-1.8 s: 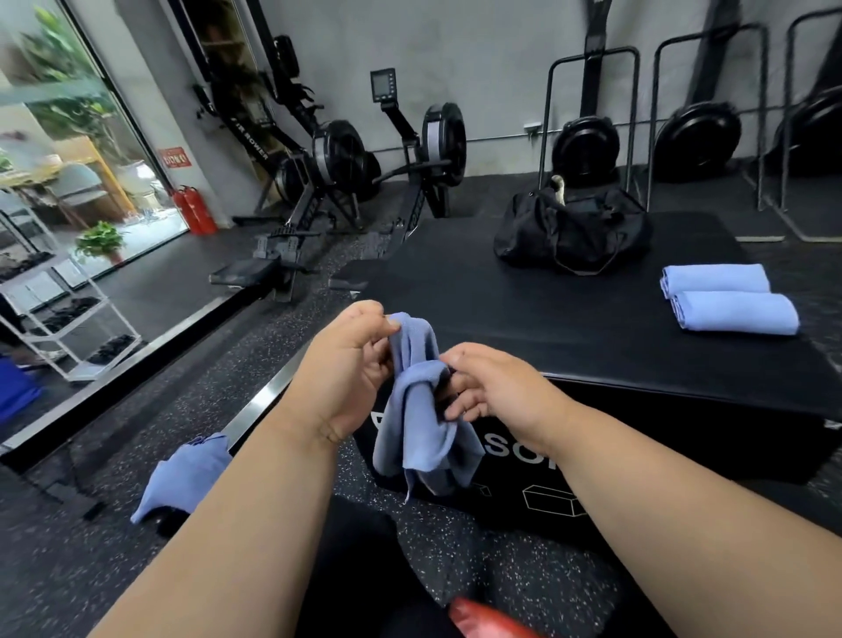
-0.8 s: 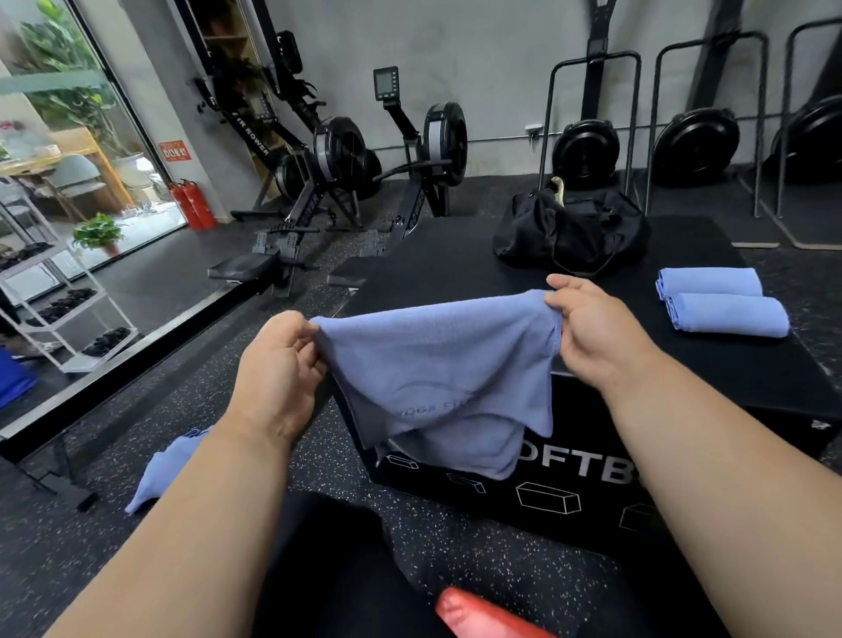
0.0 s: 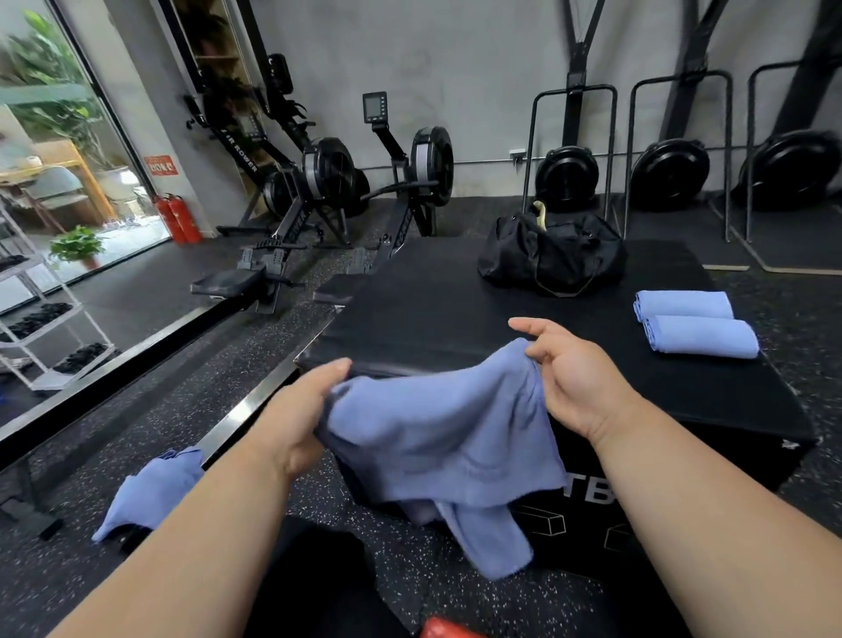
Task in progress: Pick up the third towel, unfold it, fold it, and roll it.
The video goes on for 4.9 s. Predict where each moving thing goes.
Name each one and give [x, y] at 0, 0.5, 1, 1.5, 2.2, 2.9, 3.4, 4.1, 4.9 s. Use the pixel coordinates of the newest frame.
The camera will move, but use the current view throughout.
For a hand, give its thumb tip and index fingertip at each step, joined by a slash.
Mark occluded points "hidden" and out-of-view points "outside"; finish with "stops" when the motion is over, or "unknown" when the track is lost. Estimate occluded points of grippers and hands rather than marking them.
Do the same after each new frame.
blue gym towel: [447, 441] [439, 433] [422, 422] [429, 418] [429, 422] [425, 434] [449, 391] [493, 343] [512, 344]
left hand: [352, 370]/[366, 371] [352, 353]/[368, 308] [340, 355]/[347, 306] [343, 360]/[348, 327] [342, 345]/[351, 316] [327, 343]/[331, 297] [328, 327]/[330, 309] [394, 262]/[395, 254] [424, 355]/[420, 363]
right hand: [531, 357]/[508, 330] [501, 375]/[490, 354] [521, 348]/[514, 318] [554, 360]/[533, 339] [520, 382]/[506, 359] [530, 366]/[513, 346] [570, 338]/[567, 311] [607, 303]/[606, 272] [584, 361]/[588, 361]

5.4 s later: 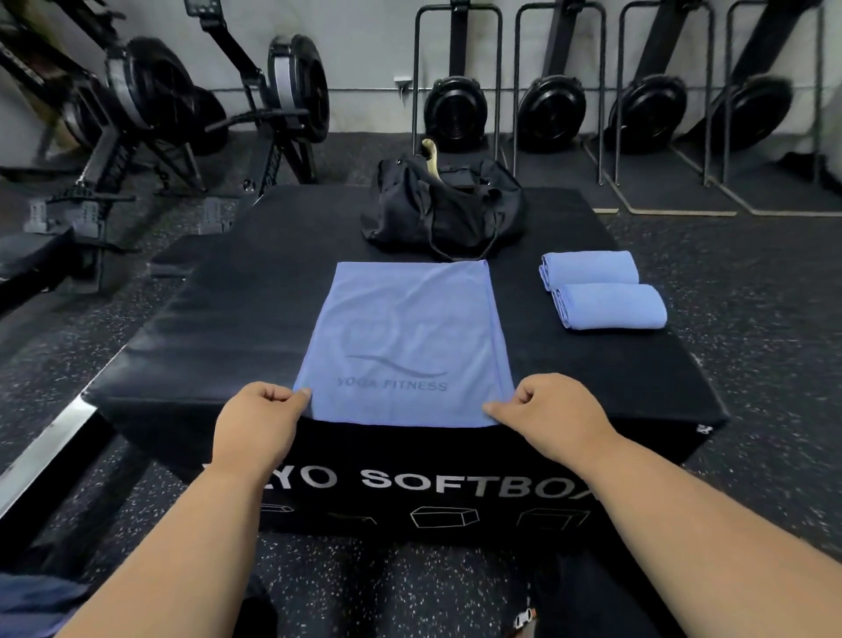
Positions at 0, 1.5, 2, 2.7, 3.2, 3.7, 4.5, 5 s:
blue gym towel: [409, 343] [408, 340] [409, 341] [407, 337] [406, 338] [402, 341] [390, 411] [392, 559]
left hand: [305, 387]/[296, 410] [310, 402]/[294, 405] [312, 400]/[305, 401] [299, 389]/[293, 388] [301, 391]/[295, 389] [288, 388]/[287, 388] [200, 408]/[214, 386] [16, 381]/[110, 382]
right hand: [489, 405]/[530, 417] [512, 391]/[533, 403] [506, 387]/[519, 392] [512, 380]/[531, 389] [501, 424]/[503, 401] [502, 412]/[503, 406] [581, 351]/[580, 353] [629, 310]/[586, 331]

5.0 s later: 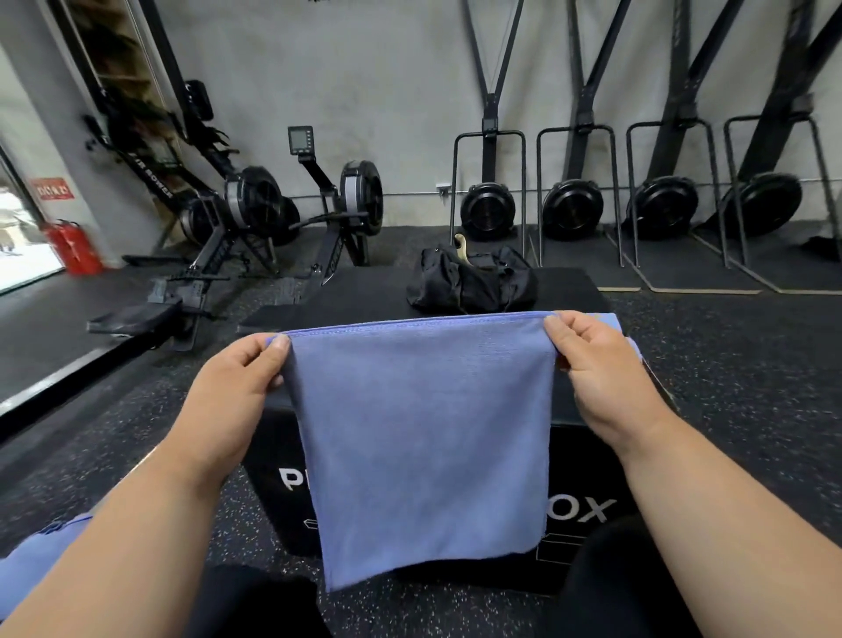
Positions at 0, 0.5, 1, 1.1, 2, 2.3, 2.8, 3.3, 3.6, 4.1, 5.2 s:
blue gym towel: [425, 441] [390, 412] [397, 433] [395, 428] [418, 428] [424, 437] [412, 453] [404, 452] [380, 438] [374, 447] [389, 518]
left hand: [283, 333]/[301, 346] [254, 330]/[278, 336] [291, 333]/[314, 344] [291, 328]/[304, 345] [343, 331]/[361, 345] [391, 329]/[407, 336] [407, 348]/[417, 322] [397, 341]/[405, 332] [371, 329]/[380, 327] [366, 331]/[379, 339] [383, 373]/[391, 387]
right hand: [547, 320]/[529, 333] [525, 326]/[518, 309] [513, 338]/[498, 330] [510, 337]/[507, 333] [485, 339]/[471, 317] [430, 335]/[413, 315] [413, 340]/[409, 304] [402, 337]/[406, 316] [410, 382]/[404, 377] [377, 431]/[376, 408] [409, 479]/[417, 466]

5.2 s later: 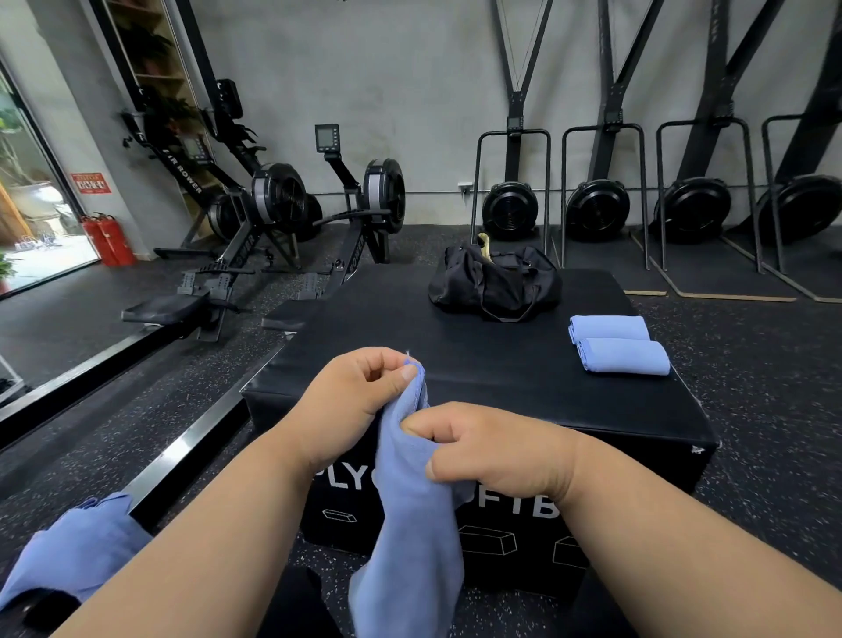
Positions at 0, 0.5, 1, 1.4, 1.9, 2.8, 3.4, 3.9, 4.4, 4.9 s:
blue gym towel: [418, 506] [430, 483] [419, 452] [409, 457] [420, 454] [405, 455] [415, 477] [437, 441] [425, 471] [481, 458]
left hand: [413, 367]/[421, 381] [391, 367]/[403, 375] [371, 362]/[378, 371] [375, 369]/[380, 375] [392, 379]/[395, 388] [381, 375]/[386, 379] [386, 386]/[389, 392] [374, 359]/[382, 364] [432, 372]/[430, 369] [442, 471]/[442, 471]
right hand: [440, 470]/[447, 458] [429, 426]/[445, 447] [471, 405]/[450, 388] [463, 420]/[490, 420] [479, 385]/[509, 393] [488, 429]/[462, 414] [482, 441]/[501, 432] [499, 385]/[495, 349] [446, 405]/[458, 412] [463, 371]/[452, 373]

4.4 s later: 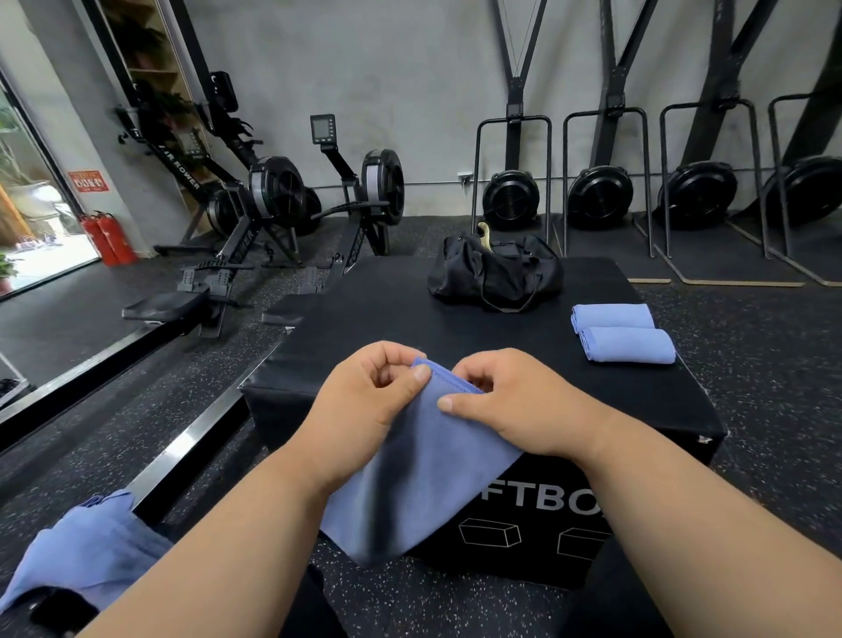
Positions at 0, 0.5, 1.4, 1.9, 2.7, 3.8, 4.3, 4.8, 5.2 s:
blue gym towel: [421, 467] [480, 453] [456, 432] [462, 395] [450, 390] [418, 387] [472, 358] [420, 385] [415, 385]
left hand: [428, 365]/[425, 362] [440, 466]/[440, 466] [396, 462]/[396, 451] [379, 416]/[375, 429] [447, 319]/[450, 345] [381, 293]/[370, 315] [380, 333]/[393, 342] [347, 376]/[334, 371] [355, 375]/[350, 380]
right hand: [442, 399]/[455, 406] [459, 363]/[448, 366] [522, 341]/[500, 311] [521, 335]/[506, 318] [484, 308]/[460, 288] [479, 414]/[469, 413] [527, 316]/[521, 324] [475, 335]/[483, 328] [473, 328]/[484, 336]

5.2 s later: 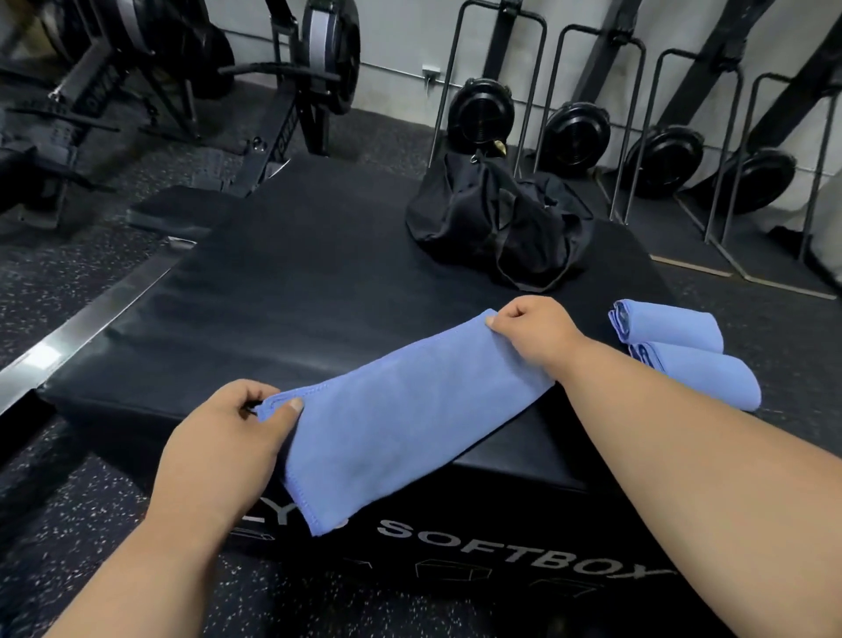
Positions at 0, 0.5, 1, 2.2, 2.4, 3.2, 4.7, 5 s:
blue gym towel: [401, 416] [401, 413] [396, 414] [342, 362] [339, 360] [339, 375] [389, 391] [391, 395]
left hand: [296, 401]/[285, 408] [279, 401]/[272, 413] [274, 402]/[271, 383] [246, 404]/[256, 389] [241, 411]/[248, 386] [250, 488]/[283, 429] [336, 413]/[307, 446] [332, 416]/[301, 453]
right hand: [492, 319]/[508, 335] [482, 317]/[487, 325] [485, 333]/[491, 336] [312, 441]/[306, 359] [291, 509]/[280, 410] [381, 469]/[356, 444] [452, 426]/[444, 417] [443, 433]/[448, 433]

